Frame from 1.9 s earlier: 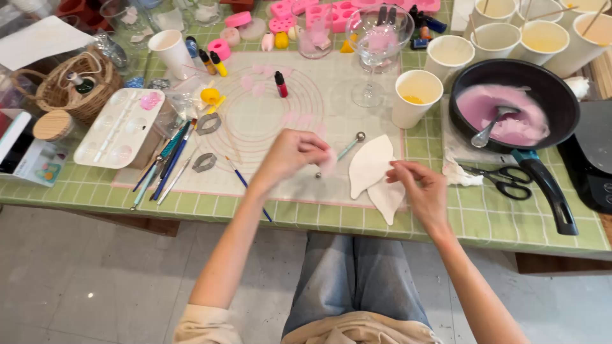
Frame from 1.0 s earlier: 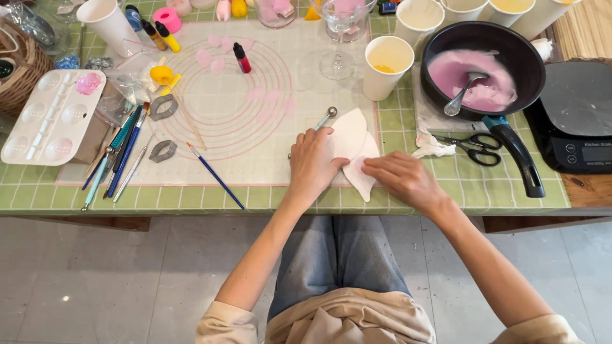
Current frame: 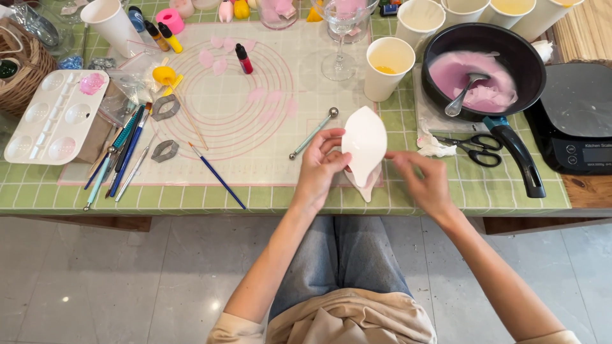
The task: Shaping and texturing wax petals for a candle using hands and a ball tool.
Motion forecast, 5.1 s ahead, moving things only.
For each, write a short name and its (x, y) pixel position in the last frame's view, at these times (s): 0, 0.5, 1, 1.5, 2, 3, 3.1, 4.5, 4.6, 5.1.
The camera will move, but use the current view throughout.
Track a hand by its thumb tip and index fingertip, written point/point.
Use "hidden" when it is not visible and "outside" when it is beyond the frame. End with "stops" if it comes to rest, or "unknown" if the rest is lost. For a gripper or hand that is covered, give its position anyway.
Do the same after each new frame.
white leaf-shaped veiner mold, top half: (364, 143) (365, 158) (364, 158) (363, 158) (363, 153) (360, 151) stops
white leaf-shaped veiner mold, bottom half: (367, 185) hidden hidden hidden hidden hidden hidden (363, 173) stops
left hand: (351, 155)/(345, 133) (360, 178)/(348, 152) (358, 175)/(345, 149) (356, 183)/(355, 175) (366, 193)/(359, 192) (361, 192)/(362, 176) (358, 187)/(361, 176) (353, 183)/(357, 167) (352, 182)/(357, 168) (355, 180)/(355, 162)
right hand: (395, 161)/(387, 153) (380, 159)/(385, 145) (377, 158)/(381, 146) (377, 157)/(381, 150) (386, 192)/(381, 181) (377, 189)/(376, 175) (377, 188)/(376, 173) (374, 185)/(374, 164) (377, 180)/(376, 169) (378, 180)/(375, 164)

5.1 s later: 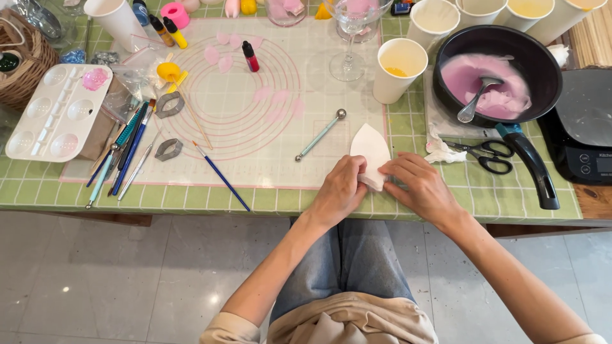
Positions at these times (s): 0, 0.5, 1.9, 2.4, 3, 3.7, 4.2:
left hand: (362, 184)/(364, 166) (364, 183)/(370, 161) (370, 175)/(371, 162) (367, 175)/(369, 161) (360, 170)/(362, 168) (381, 193)/(373, 176) (368, 176)/(370, 175)
right hand: (387, 185)/(384, 169) (389, 183)/(383, 168) (390, 174)/(379, 158) (388, 174)/(378, 157) (388, 176)/(379, 161) (389, 183)/(384, 173) (388, 186)/(396, 162)

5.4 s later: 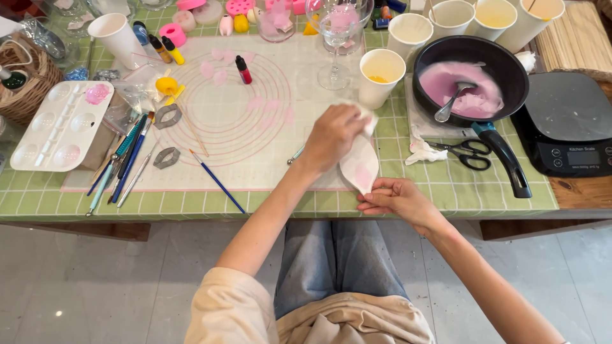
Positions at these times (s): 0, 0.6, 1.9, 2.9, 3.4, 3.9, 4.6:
pink wax petal: (363, 176) (365, 180) (375, 174) (382, 182) (375, 176) (375, 172) (377, 177)
teal ball tool with steel ends: (299, 152) (299, 152) (299, 152) (299, 152) (312, 132) (356, 177) (354, 170)
left hand: (355, 124)/(368, 117) (366, 192)/(366, 176) (333, 153)/(329, 150) (372, 121)/(365, 118) (306, 142)/(303, 144) (347, 187)/(337, 192) (344, 176)/(334, 191)
right hand: (369, 193)/(363, 193) (370, 191)/(363, 192) (428, 136)/(362, 122) (430, 147)/(361, 142) (420, 143)/(365, 131) (422, 141)/(364, 129) (416, 146)/(369, 134)

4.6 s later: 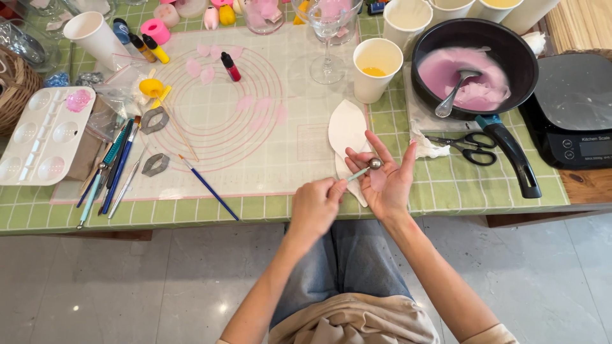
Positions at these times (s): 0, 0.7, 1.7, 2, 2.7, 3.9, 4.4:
teal ball tool with steel ends: (350, 179) (343, 183) (354, 183) (352, 179) (360, 186) (349, 197) (332, 172)
left hand: (342, 179)/(332, 196) (346, 183)/(333, 189) (356, 185)/(341, 194) (350, 181)/(350, 187) (357, 185)/(347, 198) (348, 200)/(343, 199) (329, 179)/(332, 195)

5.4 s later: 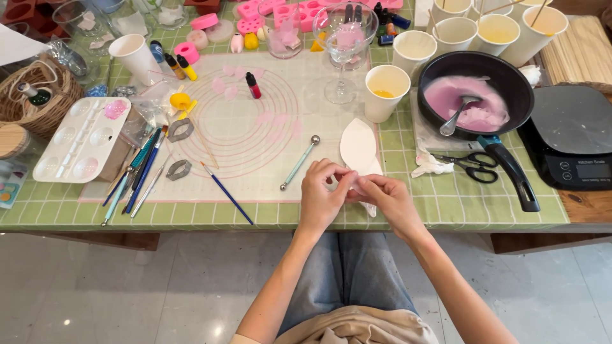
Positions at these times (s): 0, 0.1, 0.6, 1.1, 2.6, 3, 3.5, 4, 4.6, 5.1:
pink wax petal: (355, 183) (356, 184) (360, 190) (360, 192) (363, 175) (359, 180) (316, 172) (220, 104) stops
left hand: (353, 174)/(346, 176) (353, 177)/(352, 174) (352, 188)/(357, 180) (353, 189)/(354, 184) (351, 178)/(356, 171) (354, 182)/(351, 180) (325, 170)/(322, 171) (220, 109)/(219, 111) (263, 117)/(269, 113) (264, 112)/(266, 110)
right hand: (364, 180)/(350, 182) (364, 183)/(350, 188) (365, 184)/(350, 191) (364, 186)/(350, 194) (369, 178)/(361, 168) (368, 182)/(364, 178) (361, 181)/(356, 172) (379, 167)/(368, 167) (383, 164)/(368, 168) (385, 164)/(369, 169)

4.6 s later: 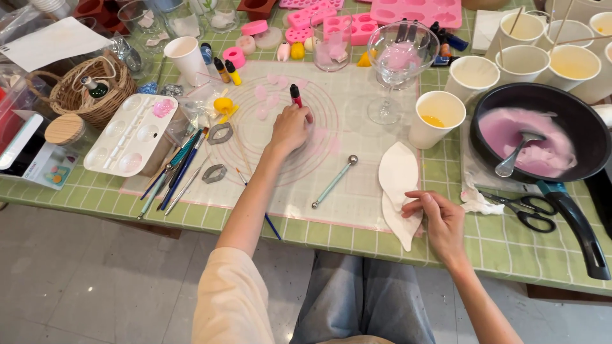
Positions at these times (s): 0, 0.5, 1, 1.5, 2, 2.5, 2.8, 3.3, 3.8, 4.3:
white leaf-shaped veiner mold, top half: (398, 172) (398, 172) (398, 172) (398, 172) (404, 170) (407, 165) (406, 167) (411, 184) (408, 202) (409, 207)
pink wax petal: hidden hidden (307, 128) (319, 140) (392, 208) (415, 223) (413, 226) (410, 230) hidden hidden
left hand: (303, 126)/(309, 123) (303, 121)/(306, 119) (308, 128)/(306, 124) (315, 128)/(314, 121) (400, 204)/(398, 205) (417, 230)/(416, 225) (403, 240)/(411, 235) (408, 251)/(408, 238) (389, 211)/(384, 197) (393, 217)/(389, 206)
right hand: (426, 195)/(409, 195) (429, 195)/(410, 196) (442, 193)/(409, 197) (428, 195)/(418, 191) (415, 200)/(414, 190) (429, 181)/(428, 181) (425, 188)/(426, 184) (432, 205)/(429, 194) (419, 245)/(418, 228) (418, 250)/(416, 233)

